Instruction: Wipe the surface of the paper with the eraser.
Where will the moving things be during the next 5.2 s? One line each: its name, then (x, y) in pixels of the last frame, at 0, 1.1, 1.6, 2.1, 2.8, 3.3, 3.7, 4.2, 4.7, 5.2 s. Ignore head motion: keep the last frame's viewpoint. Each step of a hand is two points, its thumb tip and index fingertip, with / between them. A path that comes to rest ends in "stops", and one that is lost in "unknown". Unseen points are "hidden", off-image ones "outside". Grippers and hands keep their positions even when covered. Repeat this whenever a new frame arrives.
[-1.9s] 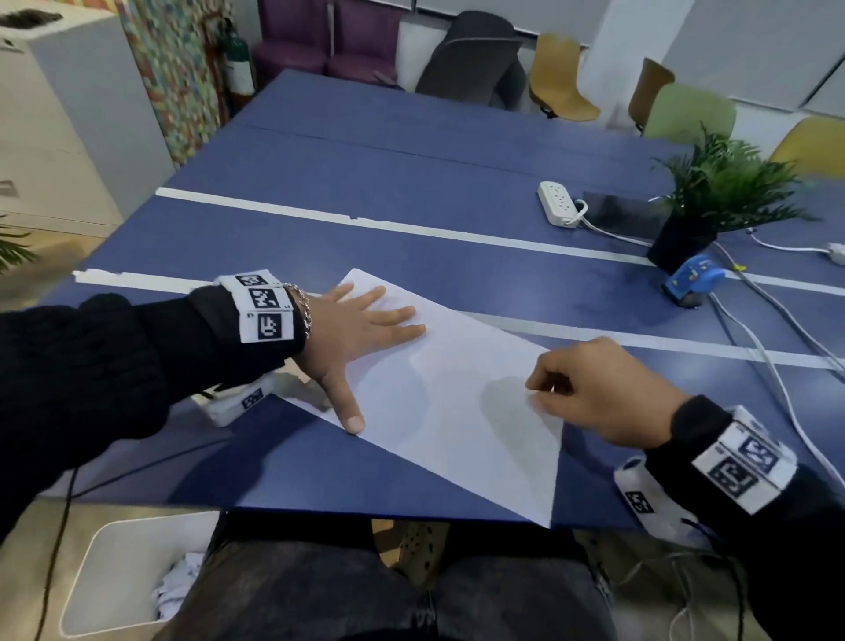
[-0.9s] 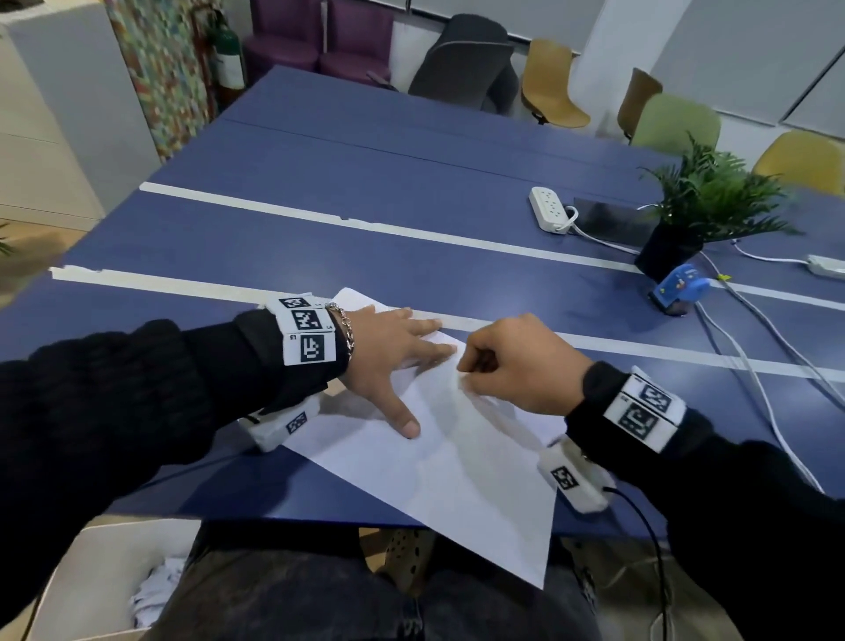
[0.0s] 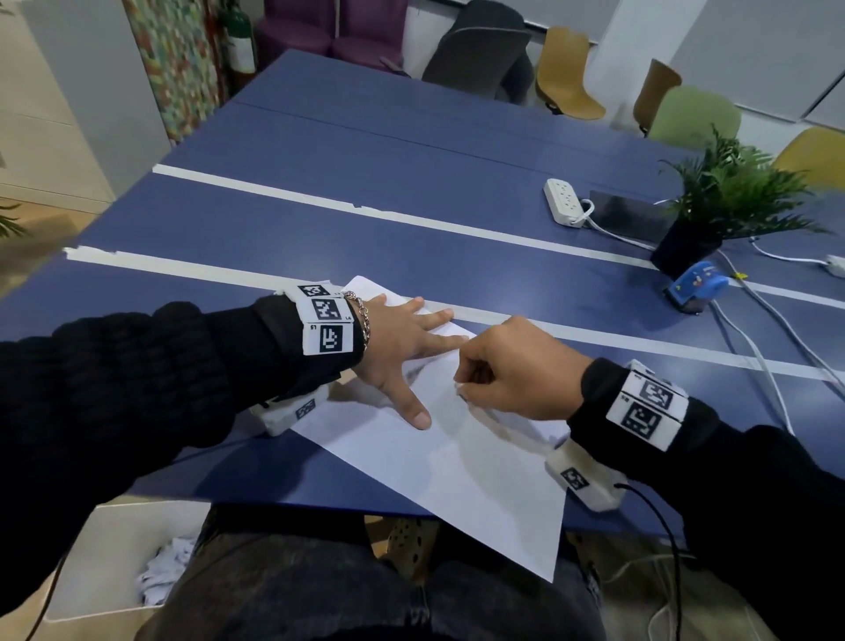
small white eraser: (458, 387) (477, 379) (454, 401) (455, 399) (451, 398) (462, 357) (455, 367) (489, 361) (468, 364) (455, 376)
left hand: (427, 424)/(467, 334) (427, 423)/(464, 332) (426, 423)/(464, 331) (429, 421)/(454, 320) (429, 422)/(454, 321) (430, 423)/(456, 322) (429, 423)/(460, 324) (418, 418)/(454, 321) (417, 438)/(460, 331) (418, 438)/(462, 329)
right hand: (466, 386)/(468, 389) (486, 376)/(486, 381) (464, 395)/(466, 404) (463, 392)/(466, 400) (460, 397)/(462, 401) (471, 358)/(470, 361) (463, 366)/(461, 369) (495, 363)/(496, 359) (478, 366)/(478, 366) (466, 376)/(468, 383)

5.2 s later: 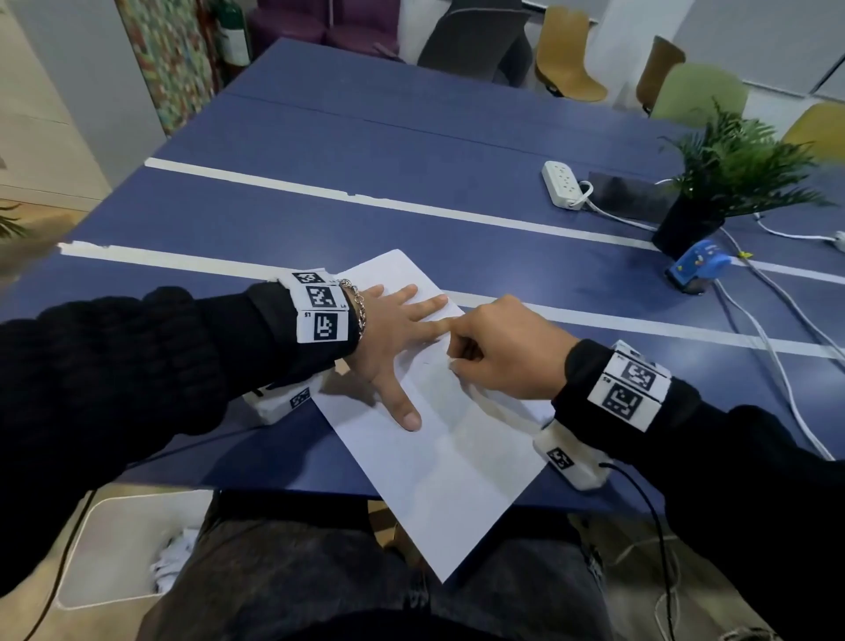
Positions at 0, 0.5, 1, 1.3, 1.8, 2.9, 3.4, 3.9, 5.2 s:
white sheet of paper: (428, 391) (428, 390) (428, 390) (428, 389) (428, 390) (429, 390) (425, 391) (423, 378) (441, 375)
small white eraser: (450, 361) (468, 359) (471, 359) (463, 367) (453, 385) (479, 356) (536, 372) (486, 442) (417, 391)
left hand: (414, 423)/(457, 315) (413, 423)/(455, 314) (414, 424)/(455, 313) (415, 424)/(455, 313) (414, 423)/(455, 313) (412, 423)/(453, 313) (412, 350)/(435, 274) (401, 455)/(374, 359) (424, 457)/(394, 333)
right hand: (461, 360)/(463, 367) (476, 356)/(479, 363) (481, 354)/(485, 364) (473, 364)/(476, 372) (465, 382)/(466, 391) (488, 354)/(486, 360) (539, 374)/(548, 380) (483, 442)/(481, 443) (424, 386)/(423, 395)

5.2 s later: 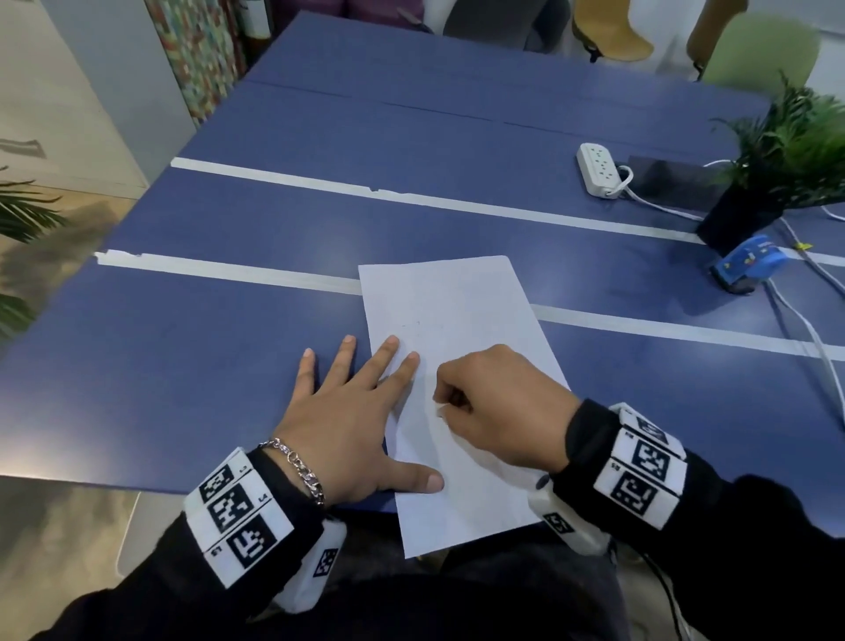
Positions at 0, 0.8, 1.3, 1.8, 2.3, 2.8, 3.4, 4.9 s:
white sheet of paper: (465, 386) (462, 377) (458, 378) (450, 374) (448, 374) (454, 374) (455, 368) (451, 366)
small white eraser: (440, 408) (426, 410) (448, 381) (465, 387) (452, 391) (460, 379) (456, 376) (469, 378)
left hand: (446, 476)/(417, 346) (454, 474)/(414, 338) (453, 475)/(413, 340) (464, 462)/(427, 341) (460, 466)/(432, 346) (465, 469)/(435, 345) (472, 467)/(430, 339) (469, 470)/(443, 346)
right hand: (447, 404)/(445, 412) (434, 404)/(435, 413) (457, 377)/(454, 383) (475, 383)/(471, 390) (464, 386)/(461, 394) (476, 375)/(471, 382) (474, 374)/(473, 380) (481, 375)/(479, 382)

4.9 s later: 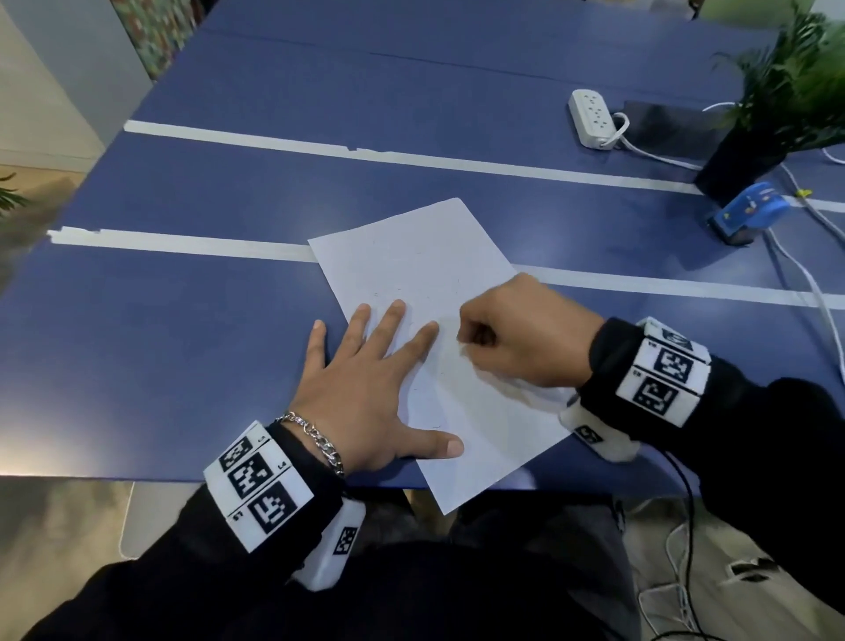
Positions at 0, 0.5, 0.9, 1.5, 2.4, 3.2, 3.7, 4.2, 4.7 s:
white sheet of paper: (442, 334) (440, 334) (425, 331) (424, 329) (422, 328) (426, 328) (424, 328) (407, 336) (405, 337)
small white eraser: (462, 346) (465, 335) (462, 329) (437, 365) (455, 352) (444, 400) (452, 327) (579, 303) (474, 345)
left hand: (466, 441)/(433, 314) (467, 439)/(430, 313) (459, 414)/(424, 299) (460, 422)/(420, 307) (459, 421)/(420, 306) (459, 423)/(420, 307) (458, 423)/(419, 307) (422, 414)/(391, 286) (467, 428)/(453, 301)
right hand: (474, 342)/(473, 350) (472, 332)/(470, 336) (465, 326)/(466, 325) (447, 360)/(447, 364) (464, 350)/(462, 353) (451, 401)/(456, 403) (461, 326)/(458, 329) (578, 304)/(588, 306) (480, 344)/(477, 344)

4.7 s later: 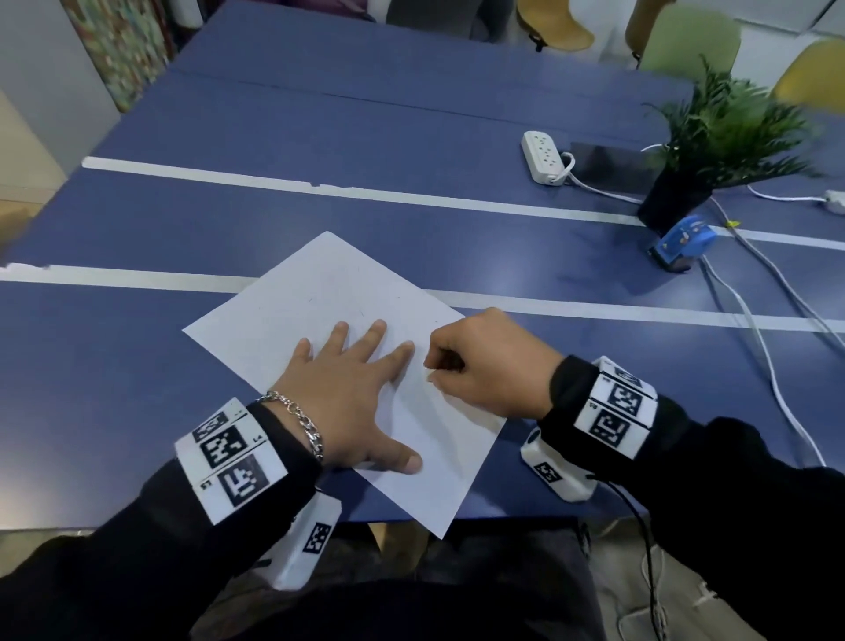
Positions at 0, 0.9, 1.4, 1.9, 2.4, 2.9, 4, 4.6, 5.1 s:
small white eraser: (430, 374) (429, 380) (427, 384) (430, 363) (437, 417) (437, 371) (444, 399) (440, 377) (411, 395)
left hand: (425, 457)/(411, 331) (424, 461)/(413, 331) (421, 462)/(411, 330) (423, 465)/(417, 336) (421, 465)/(417, 336) (421, 466)/(415, 337) (420, 464)/(415, 337) (388, 443)/(413, 312) (391, 453)/(416, 316)
right hand: (436, 372)/(433, 373) (441, 393)/(442, 395) (434, 383)/(432, 381) (441, 361)/(441, 367) (443, 416)/(442, 416) (446, 373)/(444, 370) (454, 396)/(454, 401) (445, 373)/(443, 376) (419, 390)/(413, 393)

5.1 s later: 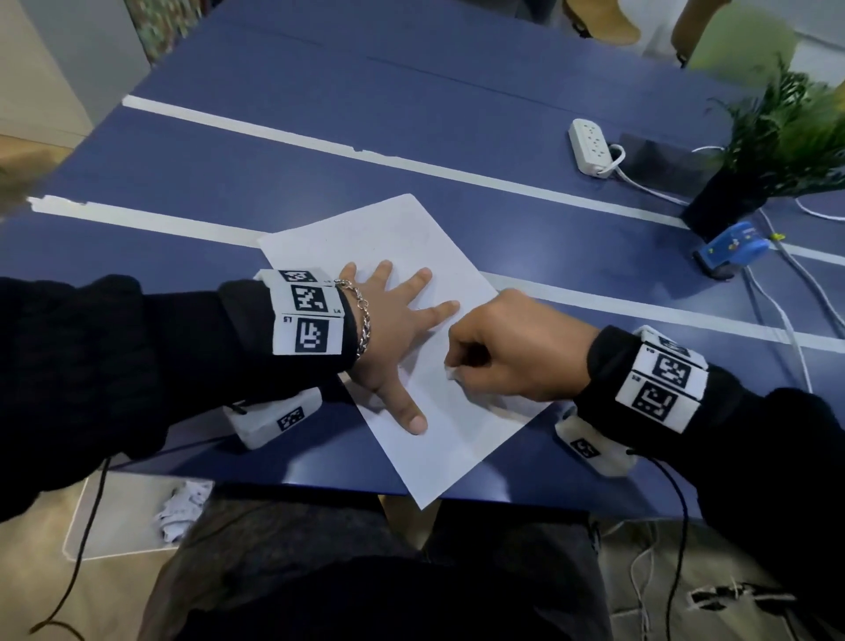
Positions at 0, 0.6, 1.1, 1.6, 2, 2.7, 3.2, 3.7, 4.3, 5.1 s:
small white eraser: (450, 373) (443, 394) (480, 364) (456, 378) (444, 408) (471, 368) (423, 397) (401, 374) (438, 351) (418, 388)
left hand: (424, 429)/(456, 294) (423, 429)/(455, 295) (388, 402)/(460, 285) (399, 437)/(450, 306) (399, 437)/(449, 307) (391, 432)/(446, 297) (383, 440)/(443, 309) stops
right hand: (459, 368)/(452, 371) (452, 391)/(445, 394) (483, 367)/(484, 366) (465, 377)/(466, 378) (456, 406)/(455, 412) (478, 370)/(476, 369) (429, 395)/(429, 396) (406, 371)/(404, 376) (446, 349)/(441, 354) (425, 385)/(427, 392)

